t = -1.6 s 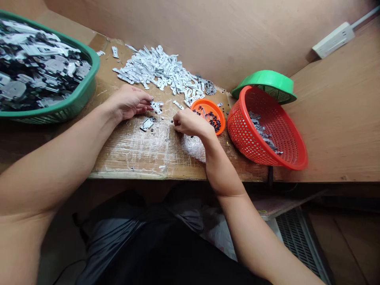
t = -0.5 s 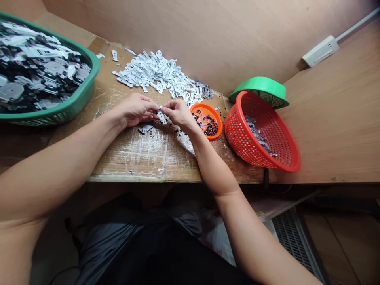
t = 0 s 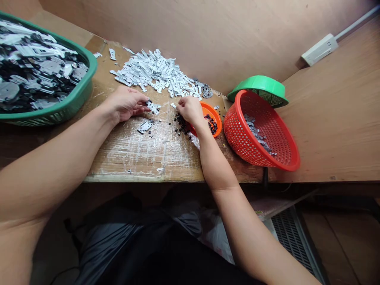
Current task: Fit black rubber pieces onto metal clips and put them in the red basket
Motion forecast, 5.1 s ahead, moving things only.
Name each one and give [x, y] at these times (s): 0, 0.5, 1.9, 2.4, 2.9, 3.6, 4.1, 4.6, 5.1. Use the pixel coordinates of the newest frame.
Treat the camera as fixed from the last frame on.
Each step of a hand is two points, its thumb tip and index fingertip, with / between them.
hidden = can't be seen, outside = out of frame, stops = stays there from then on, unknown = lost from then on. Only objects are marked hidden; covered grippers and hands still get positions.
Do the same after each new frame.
grey metal clip plate: [153, 107] [154, 107] [154, 105] [154, 104] [155, 109] [158, 112] [146, 96] [146, 96] [157, 107]
narrow silver metal strip: hidden [176, 101] [155, 102] [155, 102] [156, 108] [159, 110] [147, 93] [147, 93] [158, 105]
left hand: [156, 106]/[145, 97] [158, 105]/[144, 98] [161, 102]/[146, 96] [156, 99]/[144, 95] [154, 105]/[146, 100] [159, 117]/[157, 111] [143, 98]/[143, 95] [143, 99]/[144, 96] [155, 110]/[153, 104]

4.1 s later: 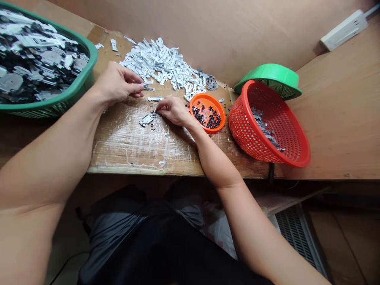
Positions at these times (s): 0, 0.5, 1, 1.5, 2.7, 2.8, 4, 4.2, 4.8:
grey metal clip plate: [147, 87] [147, 88] [158, 98] [160, 101] [161, 105] [161, 104] [161, 105] [161, 104] [158, 103]
narrow silver metal strip: [148, 85] [148, 85] [159, 97] [161, 100] [163, 103] [163, 103] [163, 103] [162, 102] [159, 102]
left hand: [144, 90]/[144, 86] [144, 91]/[145, 87] [156, 102]/[155, 95] [157, 105]/[156, 94] [160, 107]/[159, 103] [160, 106]/[158, 102] stops
right hand: [159, 113]/[156, 114] [157, 114]/[158, 114] [158, 104]/[167, 104] [157, 104]/[168, 102] [156, 102]/[167, 107] [155, 102]/[168, 108] unknown

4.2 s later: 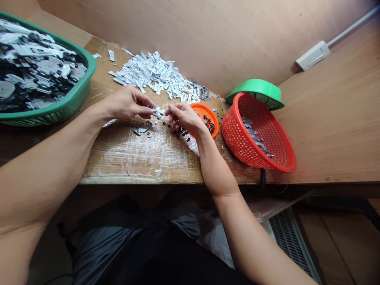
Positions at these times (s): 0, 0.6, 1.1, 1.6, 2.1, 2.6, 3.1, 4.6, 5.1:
grey metal clip plate: [158, 113] [155, 112] [155, 111] [159, 109] [160, 106] [159, 110] hidden hidden hidden
left hand: [156, 115]/[154, 112] [154, 115]/[153, 111] [160, 112]/[152, 108] [163, 112]/[155, 113] [168, 110]/[157, 106] [156, 113]/[156, 117] [34, 43]/[15, 1] [154, 103]/[150, 101] [154, 108]/[154, 106]
right hand: [155, 104]/[167, 117] [148, 111]/[162, 121] [145, 110]/[162, 119] [146, 106]/[160, 119] [159, 107]/[158, 108] [156, 110]/[161, 118] [192, 115]/[191, 115] [248, 123]/[258, 126] unknown

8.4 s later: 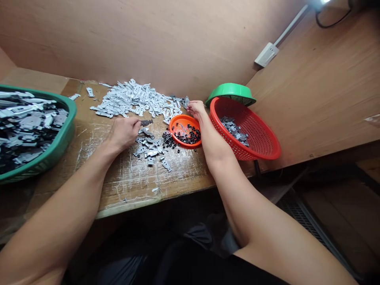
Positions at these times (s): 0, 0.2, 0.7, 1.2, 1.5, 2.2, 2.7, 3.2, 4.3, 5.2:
dark grey metal clip plate: [146, 123] [147, 123] [149, 124] [145, 126] [139, 113] [148, 128] [148, 132] [148, 133] [154, 137] [158, 139]
small blue-grey metal clip: hidden [182, 96] [171, 100] [162, 117] hidden hidden hidden hidden hidden hidden
left hand: [141, 126]/[143, 131] [143, 126]/[146, 129] [146, 127]/[145, 128] [150, 131]/[149, 130] [147, 124]/[140, 122] [150, 129]/[143, 126] [148, 130]/[143, 128] [150, 130]/[144, 127] [157, 136]/[151, 134] [158, 136]/[153, 136]

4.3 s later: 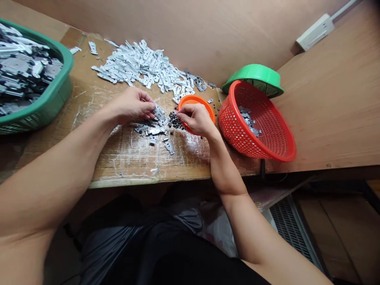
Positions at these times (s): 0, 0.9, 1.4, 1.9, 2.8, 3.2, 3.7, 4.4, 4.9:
dark grey metal clip plate: [159, 113] [162, 116] [157, 111] [160, 115] [162, 117] [161, 116] [161, 117] [162, 111] [167, 104]
left hand: [162, 112]/[155, 109] [162, 113]/[158, 112] [160, 112]/[152, 108] [162, 115]/[155, 111] [165, 115]/[157, 111] [164, 114]/[155, 110] [164, 114]/[155, 111] [162, 111]/[159, 110] [163, 103]/[159, 102]
right hand: [175, 117]/[179, 122] [166, 120]/[170, 124] [175, 134]/[173, 135] [166, 121]/[173, 119] [154, 111]/[169, 111] [161, 120]/[171, 113] [158, 119]/[170, 114] [163, 117]/[175, 112] [162, 108]/[174, 110]

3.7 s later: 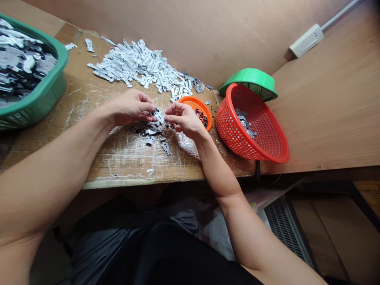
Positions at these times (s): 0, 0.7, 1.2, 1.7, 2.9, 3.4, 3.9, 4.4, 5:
dark grey metal clip plate: [159, 117] [160, 111] [165, 104] hidden hidden hidden hidden hidden hidden
grey metal clip plate: hidden hidden hidden [160, 124] [159, 113] [160, 119] [156, 115] [163, 121] [161, 121]
left hand: [161, 114]/[153, 111] [160, 111]/[156, 111] [161, 103]/[157, 102] [159, 126]/[155, 125] [160, 110]/[157, 108] [163, 116]/[159, 114] [161, 112]/[154, 111] [169, 117]/[163, 116] [168, 116]/[162, 115]
right hand: [156, 119]/[168, 114] [160, 117]/[172, 112] [159, 108]/[172, 111] [175, 116]/[176, 117] [163, 123]/[167, 118] [169, 125]/[169, 126] [174, 131]/[172, 134] [165, 118]/[163, 113] [166, 118]/[165, 115]

